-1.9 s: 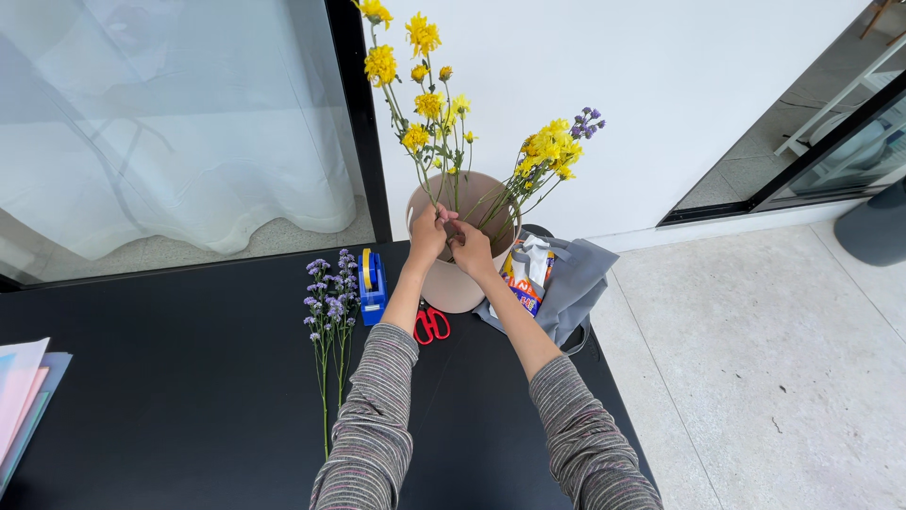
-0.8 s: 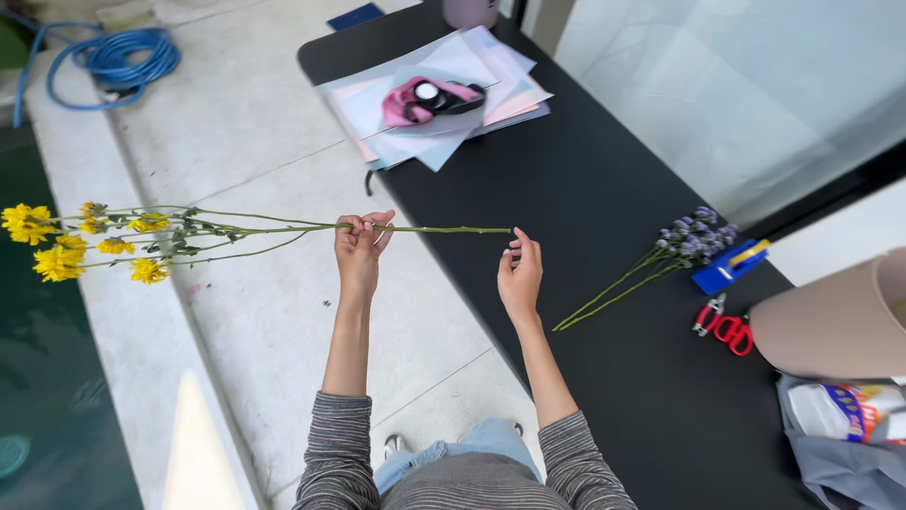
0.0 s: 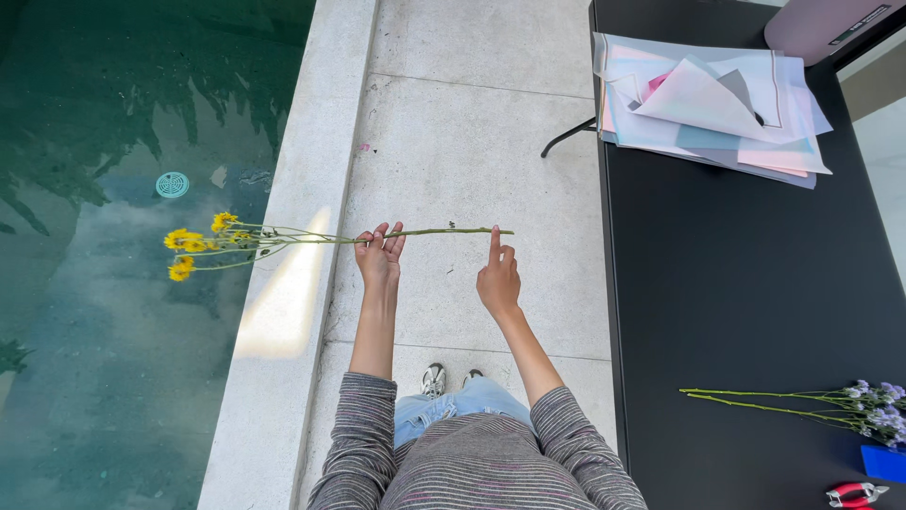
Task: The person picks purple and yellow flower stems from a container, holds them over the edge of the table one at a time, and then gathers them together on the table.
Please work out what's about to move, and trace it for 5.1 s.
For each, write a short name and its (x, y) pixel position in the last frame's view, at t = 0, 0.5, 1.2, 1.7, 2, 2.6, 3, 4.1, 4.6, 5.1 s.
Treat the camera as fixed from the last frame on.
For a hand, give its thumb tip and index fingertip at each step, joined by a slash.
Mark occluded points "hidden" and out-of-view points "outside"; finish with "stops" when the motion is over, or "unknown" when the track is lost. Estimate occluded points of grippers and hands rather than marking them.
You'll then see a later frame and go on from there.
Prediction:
long golden-yellow chrysanthemum stem: (319, 238) (302, 216) (322, 217) (313, 228) (308, 228) (326, 226) (340, 208) (723, 216) (887, 394) (848, 423)
left hand: (376, 232)/(372, 234) (377, 222)/(369, 222) (384, 204)/(379, 208) (395, 209)/(390, 219) (380, 210)/(375, 224) (388, 217)/(384, 230) (405, 209)/(398, 221) (701, 291)/(687, 287) (836, 415)/(834, 406) (797, 420)/(809, 418)
right hand: (488, 271)/(495, 228) (479, 278)/(501, 238) (502, 285)/(521, 248) (509, 261)/(528, 218) (500, 301)/(511, 290) (505, 290)/(510, 253) (523, 280)/(544, 245) (655, 338)/(661, 328) (772, 425)/(779, 423) (768, 417)/(770, 416)

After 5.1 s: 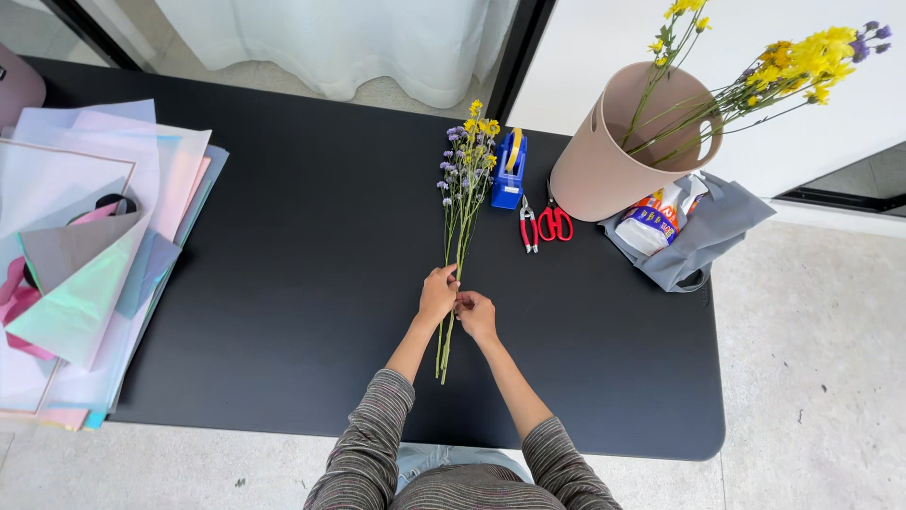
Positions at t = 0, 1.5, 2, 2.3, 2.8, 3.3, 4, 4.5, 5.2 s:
long golden-yellow chrysanthemum stem: (463, 227) (454, 203) stops
long pale-yellow chrysanthemum stem: (715, 106) (715, 106) (715, 106) (715, 106) (715, 106) (721, 106) (675, 56) (605, 66) (488, 201)
left hand: (458, 282)/(457, 264) (496, 231)/(490, 219) (652, 141)/(656, 135) (687, 130)/(689, 125) (704, 139)/(703, 124) (707, 123)/(707, 120) (685, 68)/(685, 60) (631, 90)/(632, 79) (492, 201)/(485, 204)
right hand: (455, 303)/(454, 296) (550, 289)/(548, 282) (700, 202)/(697, 196) (724, 142)/(725, 136) (714, 127)/(715, 120) (727, 125)/(732, 114) (705, 124)/(708, 109) (711, 174)/(717, 157) (674, 215)/(678, 194)

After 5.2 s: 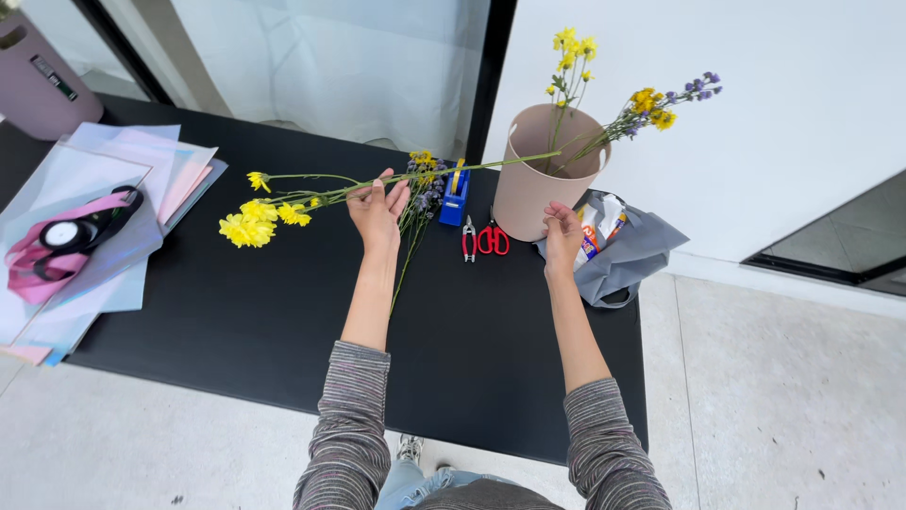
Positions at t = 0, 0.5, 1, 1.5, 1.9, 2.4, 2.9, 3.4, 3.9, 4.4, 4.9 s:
long pale-yellow chrysanthemum stem: (375, 183) (122, 497) outside outside outside outside outside outside outside outside outside
left hand: (376, 181)/(371, 183) (122, 499)/(118, 509) outside outside outside outside outside outside outside outside outside
right hand: (549, 219)/(552, 202) (313, 338)/(303, 294) outside outside outside outside outside outside outside outside outside

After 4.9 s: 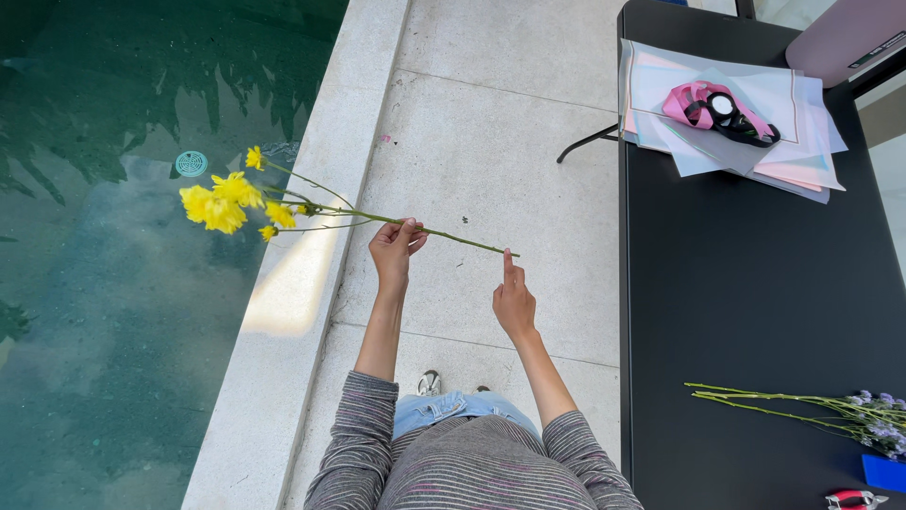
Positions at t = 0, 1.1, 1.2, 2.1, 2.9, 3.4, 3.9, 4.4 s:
long pale-yellow chrysanthemum stem: (351, 214) (358, 215) (356, 216) (716, 291) (864, 427) (847, 418) (822, 423) (839, 424)
left hand: (414, 219)/(412, 220) (403, 215)/(402, 222) (403, 216)/(403, 222) (701, 321)/(686, 320) (827, 427)/(825, 427) (820, 408)/(824, 411) (787, 408)/(798, 416) (803, 412)/(810, 423)
right hand: (504, 287)/(507, 247) (508, 289)/(529, 251) (505, 295)/(521, 256) (654, 357)/(657, 343) (809, 428)/(810, 427) (803, 411)/(804, 413) (776, 419)/(777, 418) (793, 426)/(787, 424)

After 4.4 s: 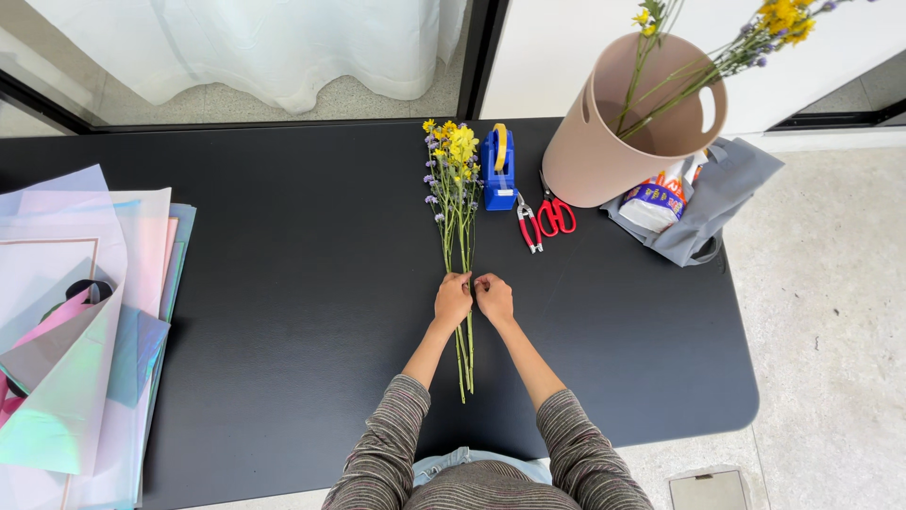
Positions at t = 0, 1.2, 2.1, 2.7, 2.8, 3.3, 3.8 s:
bunch of short golden-yellow flowers: (729, 57) (729, 57) (705, 28) (660, 50) (633, 63) (528, 184) outside
left hand: (465, 287)/(472, 273) (667, 100)/(666, 94) (690, 83)/(694, 79) (671, 100)/(674, 99) (657, 102)/(661, 100) (579, 175)/(572, 172) outside
right hand: (476, 283)/(474, 281) (726, 121)/(732, 97) (722, 121)/(731, 94) (732, 153)/(739, 126) (728, 157)/(737, 131) (673, 183)/(676, 153) outside

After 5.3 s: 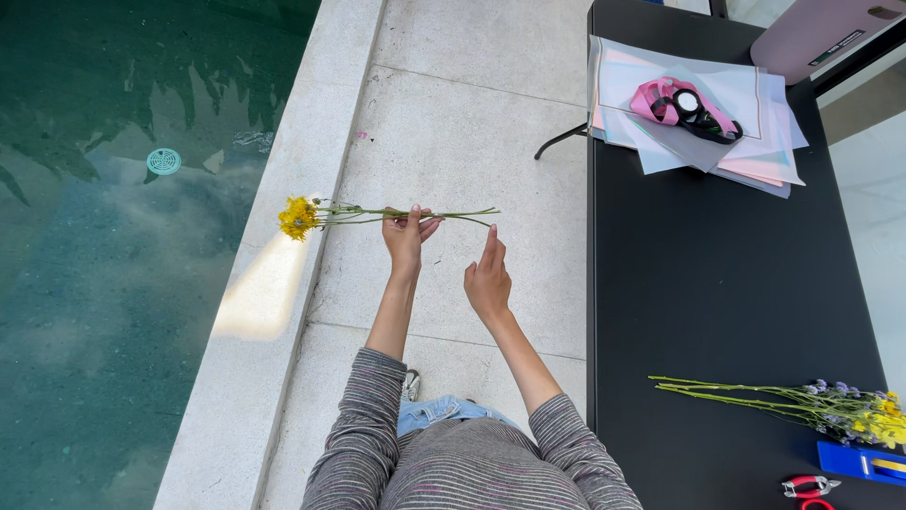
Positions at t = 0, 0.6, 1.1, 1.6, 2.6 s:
bunch of short golden-yellow flowers: (385, 215) (387, 211) (395, 209) (520, 227) (796, 404)
left hand: (416, 205)/(407, 210) (420, 210)/(413, 219) (425, 217)/(420, 229) (515, 256)/(504, 248) (743, 405)/(751, 404)
right hand: (476, 267)/(494, 225) (475, 268)/(492, 225) (486, 278)/(513, 243) (496, 282)/(496, 272) (721, 404)/(723, 404)

